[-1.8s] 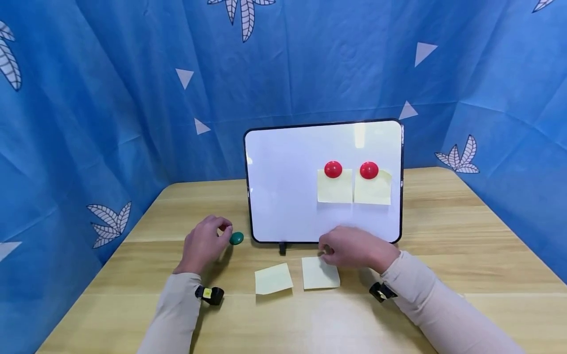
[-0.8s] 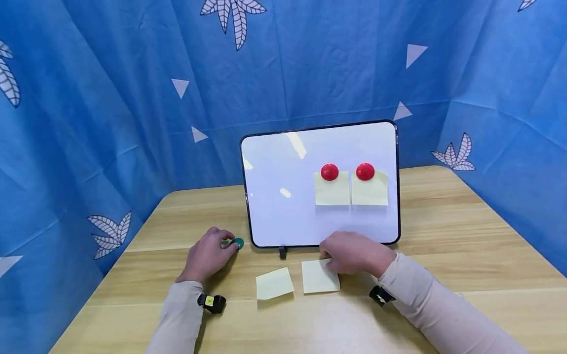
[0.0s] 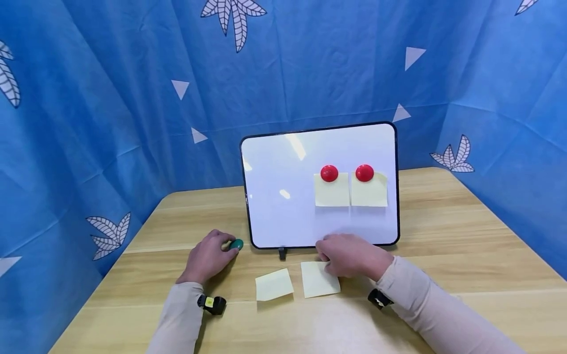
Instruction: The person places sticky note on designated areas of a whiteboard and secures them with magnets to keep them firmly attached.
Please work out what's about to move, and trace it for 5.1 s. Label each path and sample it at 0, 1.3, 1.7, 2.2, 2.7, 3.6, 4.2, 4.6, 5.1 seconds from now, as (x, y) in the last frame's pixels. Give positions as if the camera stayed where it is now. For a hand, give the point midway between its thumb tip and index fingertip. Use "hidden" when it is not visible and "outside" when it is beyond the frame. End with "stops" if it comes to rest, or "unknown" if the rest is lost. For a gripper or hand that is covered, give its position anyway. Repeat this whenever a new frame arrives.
green round magnet: (237, 245) (237, 245) (236, 246) (234, 246) (233, 244) (234, 239) (236, 227) stops
pale yellow sticky note: (320, 279) (319, 272) (319, 270) (320, 268) (316, 259) (312, 249) (309, 232) (303, 214) (298, 204)
left hand: (232, 246) (234, 247) (235, 247) (234, 246) (232, 243) (233, 239) (236, 228) stops
right hand: (326, 265) (323, 260) (320, 256) (315, 252) (311, 245) (310, 238) (309, 223) (304, 207) (301, 197)

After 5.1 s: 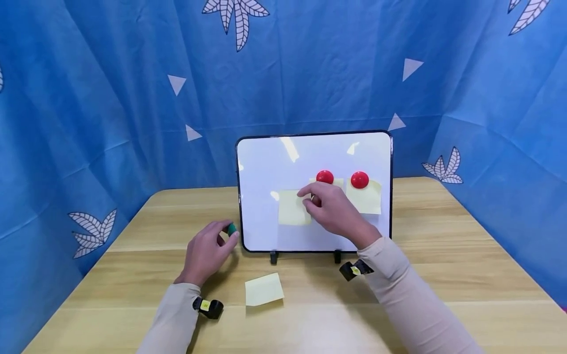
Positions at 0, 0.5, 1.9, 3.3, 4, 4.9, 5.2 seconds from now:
green round magnet: (232, 229) (231, 231) (234, 225) (274, 196) (283, 189) stops
left hand: (231, 229) (231, 231) (234, 225) (274, 198) (282, 191) (286, 189) (281, 193)

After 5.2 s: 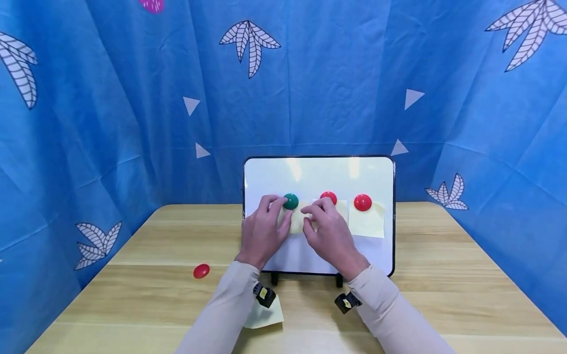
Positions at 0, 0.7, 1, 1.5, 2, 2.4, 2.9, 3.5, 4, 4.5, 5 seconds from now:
red round magnet: (201, 270) (201, 270) (201, 270) (201, 270) (201, 270) (201, 270) (202, 268) (203, 266) (206, 266) (204, 261) (205, 259)
left hand: (285, 208) (250, 226) (229, 231) (213, 239) (205, 249) (206, 256) (206, 263) (205, 267) (203, 269) (203, 267) (206, 263)
right hand: (298, 218) (275, 251) (271, 266) (269, 283) (269, 295) (273, 304) (273, 304) (273, 300) (277, 295) (273, 288) (270, 281)

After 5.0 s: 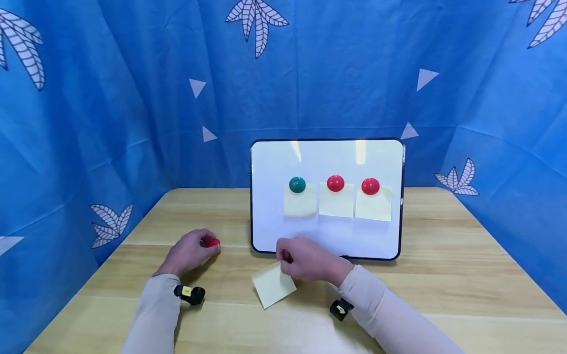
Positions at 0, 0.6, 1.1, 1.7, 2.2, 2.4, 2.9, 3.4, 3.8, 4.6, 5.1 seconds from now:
red round magnet: (214, 243) (220, 235) (226, 234) (234, 230) (233, 226) (234, 224) (238, 218) (245, 206) (252, 198) (260, 192) (264, 187)
pale yellow sticky note: (274, 284) (275, 271) (278, 261) (284, 243) (284, 228) (283, 224) (278, 214) (274, 208) (271, 206) (273, 202) (274, 202)
left hand: (214, 247) (220, 237) (225, 235) (234, 230) (234, 227) (234, 226) (238, 218) (245, 206) (253, 198) (260, 193) (266, 189)
right hand: (278, 265) (280, 254) (281, 251) (284, 238) (287, 224) (286, 219) (281, 209) (279, 205) (276, 202) stops

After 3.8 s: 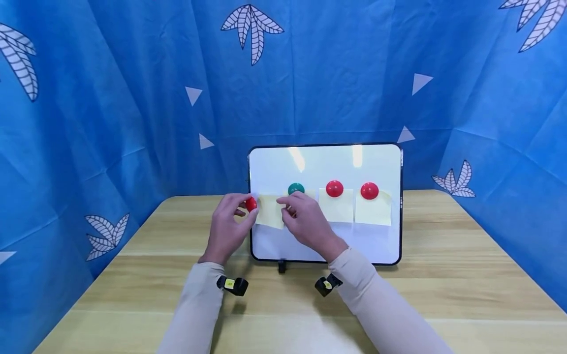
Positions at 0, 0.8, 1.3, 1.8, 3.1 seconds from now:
red round magnet: (251, 204) (258, 198) (263, 193) (266, 190) (270, 188)
left hand: (252, 204) (259, 198) (265, 194) (266, 191) (271, 190)

